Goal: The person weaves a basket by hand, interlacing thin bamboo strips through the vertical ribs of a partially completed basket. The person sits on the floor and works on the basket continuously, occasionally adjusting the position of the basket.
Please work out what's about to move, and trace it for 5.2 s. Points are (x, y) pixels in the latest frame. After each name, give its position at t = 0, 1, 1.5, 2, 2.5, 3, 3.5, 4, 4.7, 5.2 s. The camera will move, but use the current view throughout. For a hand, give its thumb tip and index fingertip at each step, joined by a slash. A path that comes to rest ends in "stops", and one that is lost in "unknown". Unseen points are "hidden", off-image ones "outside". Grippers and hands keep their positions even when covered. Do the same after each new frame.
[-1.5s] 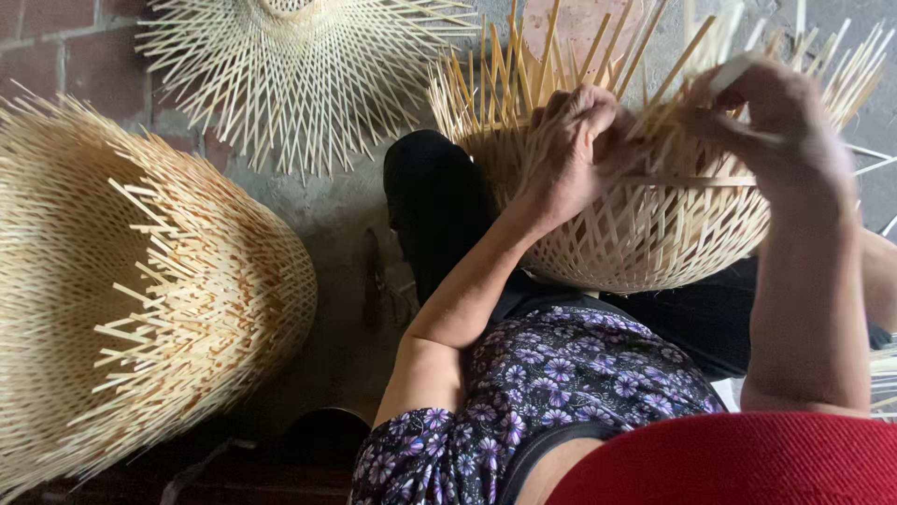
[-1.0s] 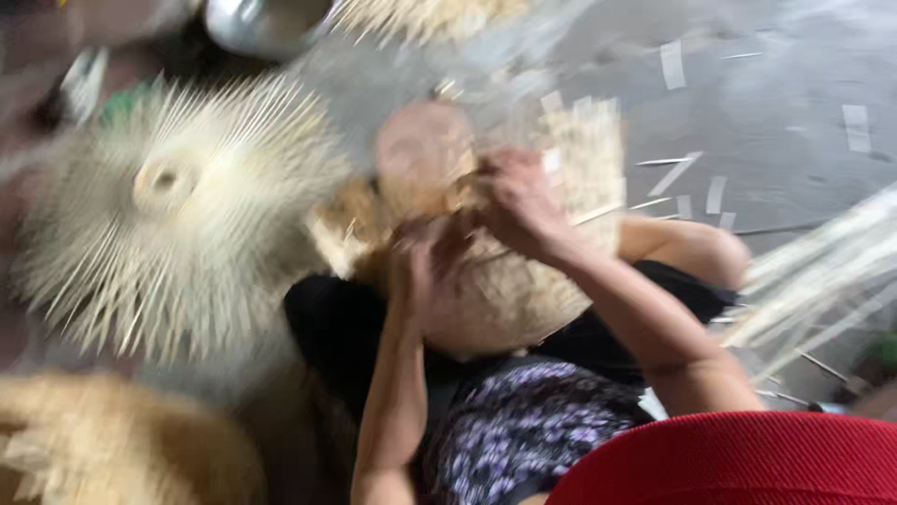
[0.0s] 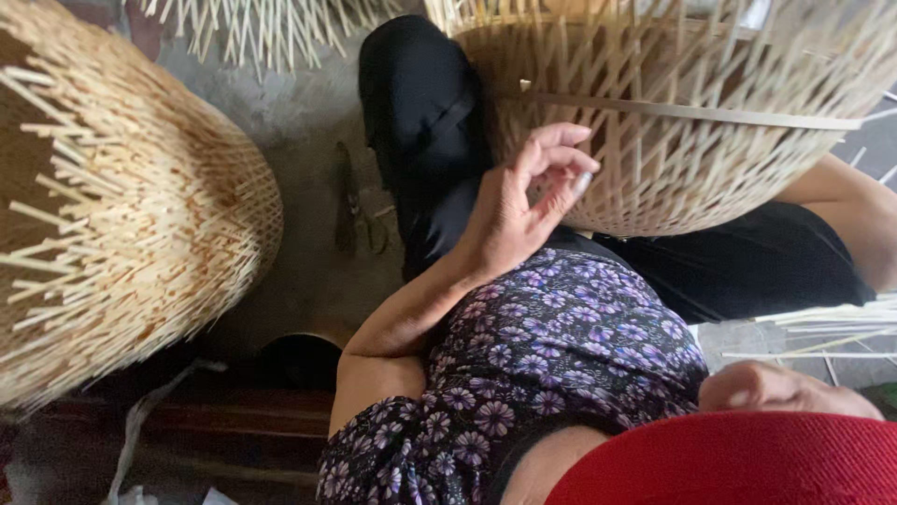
partly woven open-lattice bamboo basket: (666, 98) (634, 91) (634, 88) (685, 51) (684, 60) (675, 57) (684, 61) (683, 62) (679, 64) (689, 66)
left hand: (585, 178)/(583, 132) (563, 176)/(552, 123) (565, 115)/(548, 77) outside (624, 27)/(606, 8) (630, 26)/outside (678, 18)/outside (696, 37)/(671, 7) (684, 54)/(664, 36) (679, 78)/(693, 33)
right hand: (721, 249)/(754, 233) (612, 170)/(623, 173) (668, 164)/(678, 166) (776, 95)/(779, 87) (717, 78)/(733, 61) (731, 69)/(744, 57) (754, 60)/(758, 47) (761, 31)/(766, 21) (733, 23)/(744, 9) (687, 39)/outside

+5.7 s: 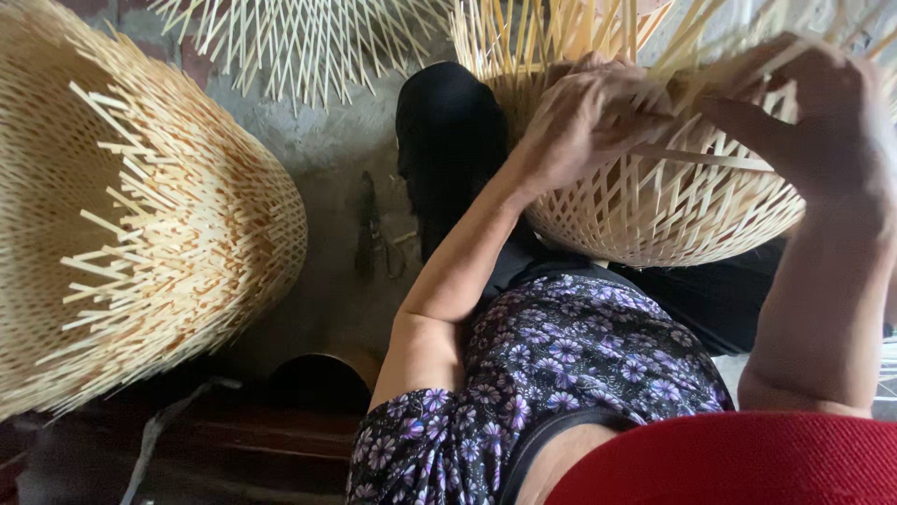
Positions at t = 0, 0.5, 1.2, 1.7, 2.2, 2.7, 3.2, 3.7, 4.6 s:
partly woven open-lattice bamboo basket: (662, 137) (657, 138) (659, 135) (655, 133) (662, 137) (660, 140) (672, 140) (683, 147) (670, 152)
left hand: (656, 125)/(661, 94) (629, 133)/(635, 110) (633, 108)/(620, 79) (631, 94)/(631, 46) (633, 125)/(635, 43) (649, 84)/(644, 60) (653, 102)/(648, 59) (680, 116)/(691, 89) (652, 121)/(662, 90)
right hand: (707, 107)/(720, 80) (649, 102)/(667, 86) (676, 102)/(687, 87) (677, 108)/(694, 92) (688, 121)/(705, 105) (693, 93)/(715, 69) (749, 145)/(760, 145) (731, 118)/(737, 107) (683, 87)/(709, 62)

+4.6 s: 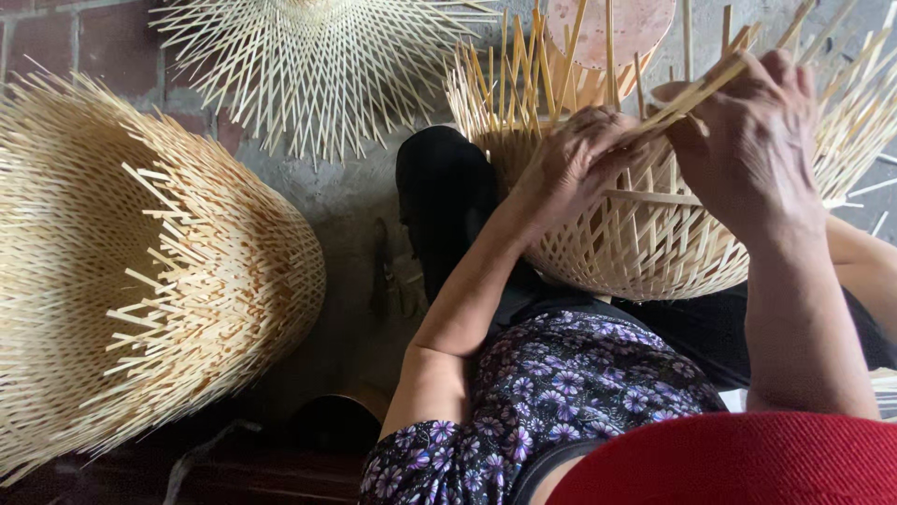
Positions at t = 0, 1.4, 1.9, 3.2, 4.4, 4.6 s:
partly woven open-lattice bamboo basket: (652, 182) (666, 196) (655, 172) (612, 185) (635, 186) (628, 185)
left hand: (635, 154)/(641, 127) (602, 158)/(596, 134) (535, 138)/(507, 108) (473, 156)/(473, 162) (613, 141)/(617, 122) (676, 153)/(674, 105)
right hand: (658, 126)/(679, 103) (620, 134)/(625, 100) (819, 133)/(876, 105) (830, 148)/(837, 131) (807, 174)/(777, 154) (807, 176)/(812, 159)

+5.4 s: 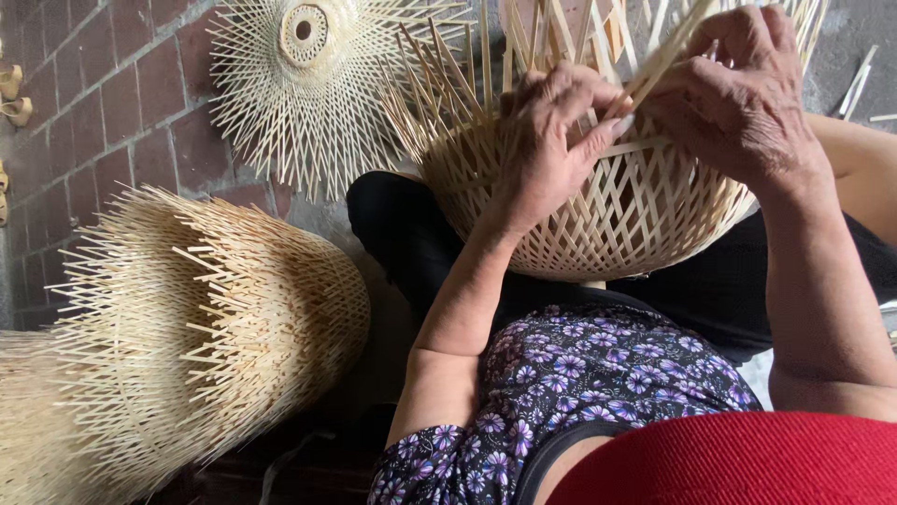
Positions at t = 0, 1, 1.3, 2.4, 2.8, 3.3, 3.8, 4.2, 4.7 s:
partly woven open-lattice bamboo basket: (603, 147) (605, 148) (600, 150) (571, 162) (550, 152) (563, 154) (563, 150) (540, 152) (549, 143)
left hand: (630, 129)/(620, 109) (614, 110)/(636, 106) (624, 117)/(618, 93) (504, 172)/(494, 154) (531, 169)/(514, 141) (591, 114)/(578, 112) (527, 104)/(512, 78) (507, 115)/(490, 95) (530, 70)/(502, 10)
right hand: (656, 108)/(670, 88) (632, 90)/(634, 70) (674, 86)/(676, 81) (678, 179)/(687, 160) (664, 185)/(672, 173) (599, 97)/(589, 61) (603, 57)/(602, 45) (561, 111)/(554, 80) (554, 97)/(566, 95)

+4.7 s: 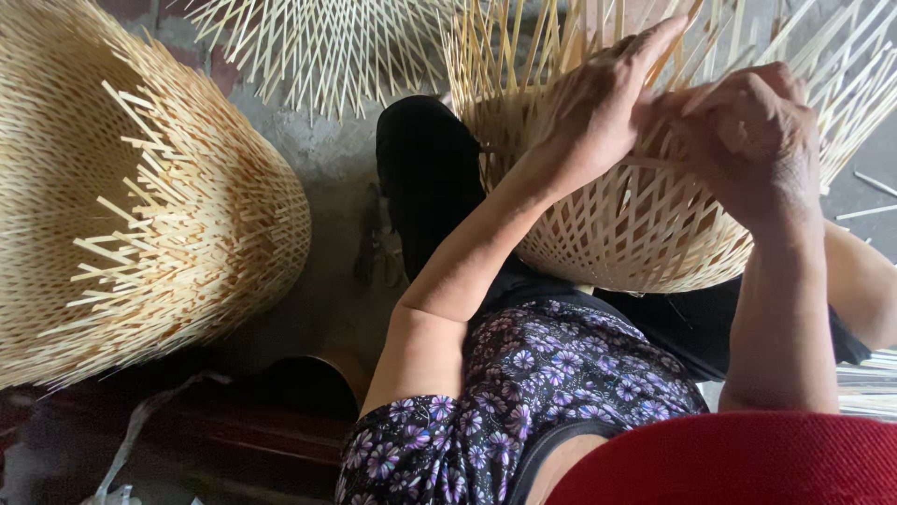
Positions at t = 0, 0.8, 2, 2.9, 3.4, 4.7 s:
partly woven open-lattice bamboo basket: (648, 161) (663, 172) (669, 173) (657, 168) (654, 166) (672, 163)
left hand: (644, 87)/(677, 18) (688, 106)/(701, 53) (649, 145)/(641, 80) (611, 201)/(614, 151) (611, 211)/(616, 164) (592, 61)/(587, 34)
right hand: (681, 121)/(701, 124) (731, 134)/(735, 122) (769, 56)/(787, 34) (729, 113)/(731, 87) (719, 94)/(738, 73) (807, 162)/(817, 143)

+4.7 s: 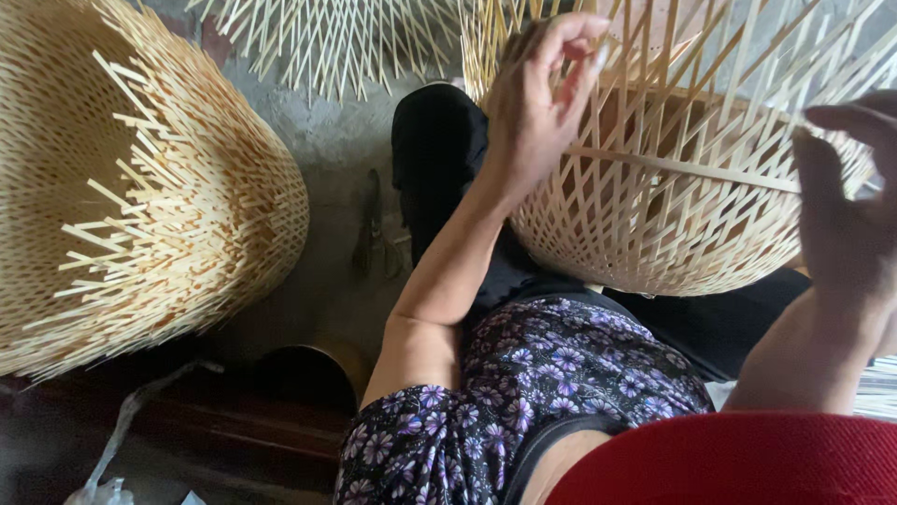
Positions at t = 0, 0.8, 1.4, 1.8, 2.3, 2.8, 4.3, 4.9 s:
partly woven open-lattice bamboo basket: (673, 161) (681, 161) (682, 179) (677, 176) (671, 194) (703, 180) (693, 180) (696, 178)
left hand: (600, 53)/(597, 25) (618, 144)/(593, 43) (698, 139)/(702, 92) (696, 128)/(698, 86) (678, 141)/(682, 127) (660, 98)/(672, 69) (651, 113)/(650, 97) (647, 108)/(651, 90)
right hand: (803, 168)/(814, 149) (845, 152)/(892, 122) (740, 121)/(762, 83) (756, 111)/(766, 107) (684, 147)/(710, 113) (740, 123)/(763, 94) (682, 110)/(697, 76) (666, 105)/(691, 66)

